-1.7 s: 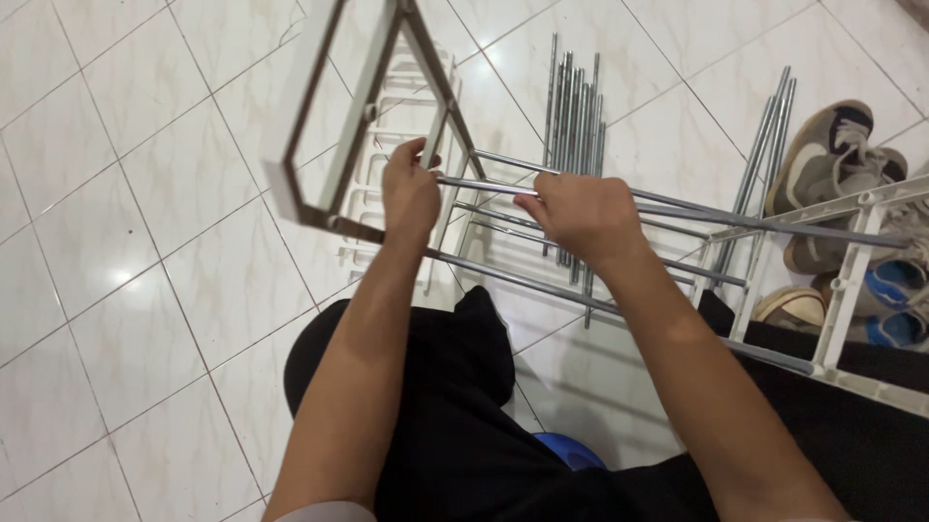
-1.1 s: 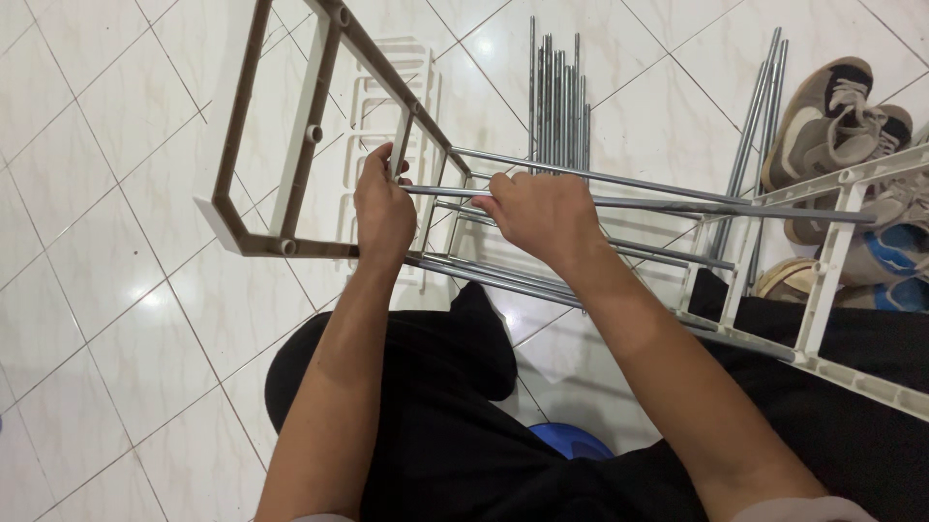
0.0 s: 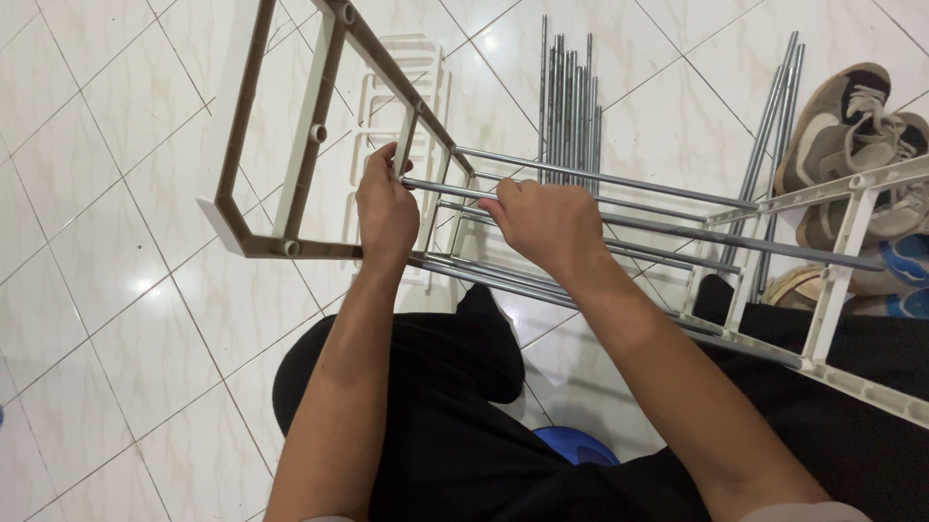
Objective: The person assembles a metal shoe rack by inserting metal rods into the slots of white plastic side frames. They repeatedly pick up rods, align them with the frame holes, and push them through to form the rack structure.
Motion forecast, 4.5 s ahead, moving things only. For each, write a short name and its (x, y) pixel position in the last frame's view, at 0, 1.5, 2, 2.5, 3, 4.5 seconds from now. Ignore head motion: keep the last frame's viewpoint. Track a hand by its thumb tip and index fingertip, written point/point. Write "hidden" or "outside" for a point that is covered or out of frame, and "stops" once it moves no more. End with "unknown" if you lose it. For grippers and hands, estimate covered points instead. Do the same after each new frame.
metal rod: (639, 223) (637, 216) (620, 224) (625, 228) (632, 233) (632, 208)
left hand: (388, 171)/(394, 147) (398, 201)/(364, 158) (400, 203)/(382, 189) (401, 201)/(381, 187) (397, 197)/(381, 185) (393, 199)/(381, 191)
right hand: (480, 201)/(514, 206) (457, 207)/(480, 200) (458, 199)/(485, 205) (452, 197)/(479, 209) (496, 218)/(520, 206) (477, 198)/(506, 200)

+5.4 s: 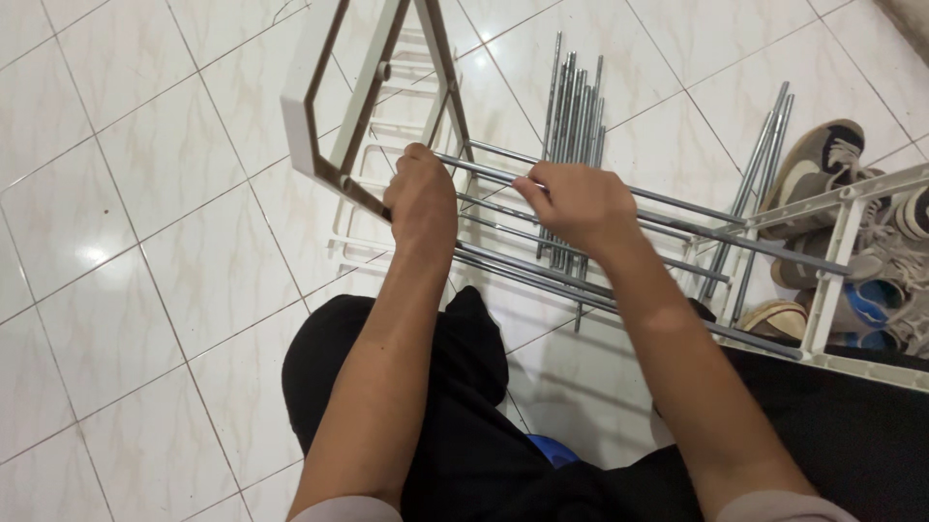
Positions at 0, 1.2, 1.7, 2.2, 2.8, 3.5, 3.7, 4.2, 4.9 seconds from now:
metal rod: (643, 215) (639, 214) (641, 212) (639, 212) (641, 211) (661, 203) (652, 202) (641, 210) (654, 204)
right hand: (516, 188)/(533, 186) (514, 173)/(535, 200) (502, 188)/(523, 183) (501, 182)/(518, 187) (501, 188)/(523, 179) (551, 189)/(583, 197) (547, 185)/(581, 197) (550, 189)/(570, 202) (534, 181)/(553, 192)

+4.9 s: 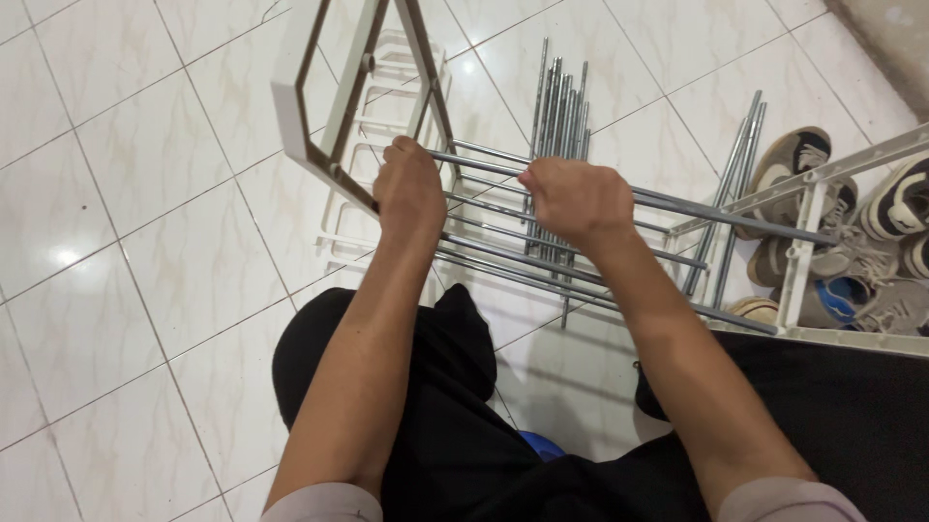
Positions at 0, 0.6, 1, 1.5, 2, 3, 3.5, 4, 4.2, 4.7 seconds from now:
metal rod: (639, 199) (637, 207) (613, 197) (637, 201) (637, 210) (593, 183) (580, 179) (589, 170) (585, 167) (583, 175)
shoe rack with white plastic side frames and metal rods: (575, 232) (567, 236) (567, 224) (576, 229) (583, 234) (576, 217) (588, 223) (584, 213) (582, 211) (574, 214)
left hand: (419, 172)/(400, 152) (462, 159)/(457, 107) (504, 172)/(506, 164) (427, 159)/(408, 145) (434, 166)/(411, 150) (613, 194)/(613, 174) (733, 245)/(784, 225) (771, 240)/(784, 239) (777, 237)/(791, 228) (768, 197)/(805, 183)
right hand: (523, 175)/(542, 186) (514, 187)/(534, 174) (547, 197)/(571, 188) (565, 189)/(593, 196) (567, 190)/(580, 207) (650, 200)/(669, 179) (757, 325)/(775, 331) (750, 325)/(755, 315) (765, 282)/(783, 251) (765, 205)/(810, 184)

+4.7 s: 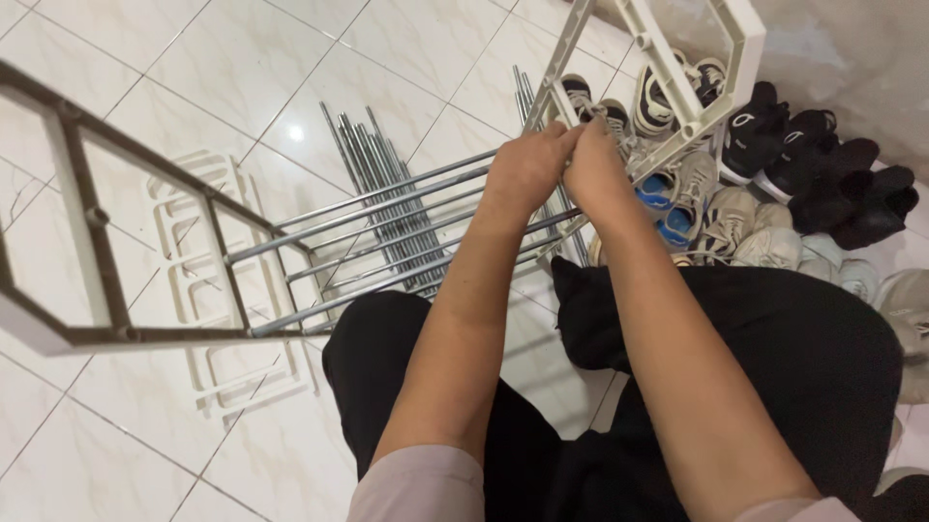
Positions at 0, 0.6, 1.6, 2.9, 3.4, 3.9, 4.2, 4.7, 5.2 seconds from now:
metal rod: (399, 200) (401, 217) (398, 222) (372, 215) (372, 208) (407, 190) stops
shoe rack with white plastic side frames and metal rods: (414, 236) (418, 244) (414, 256) (396, 248) (394, 246) (412, 223) stops
left hand: (559, 153)/(581, 129) (537, 147)/(551, 133) (532, 149)/(553, 128) (466, 178)/(452, 171) (479, 169)/(456, 164) (515, 141)/(498, 142) (515, 142)/(499, 143) (515, 146)/(496, 148) (504, 141)/(503, 139)
right hand: (566, 158)/(591, 125) (574, 137)/(583, 132) (572, 142)/(572, 133) (484, 230)/(489, 220) (510, 164)/(538, 129) (523, 108)/(585, 97) (529, 111)/(576, 105) stops

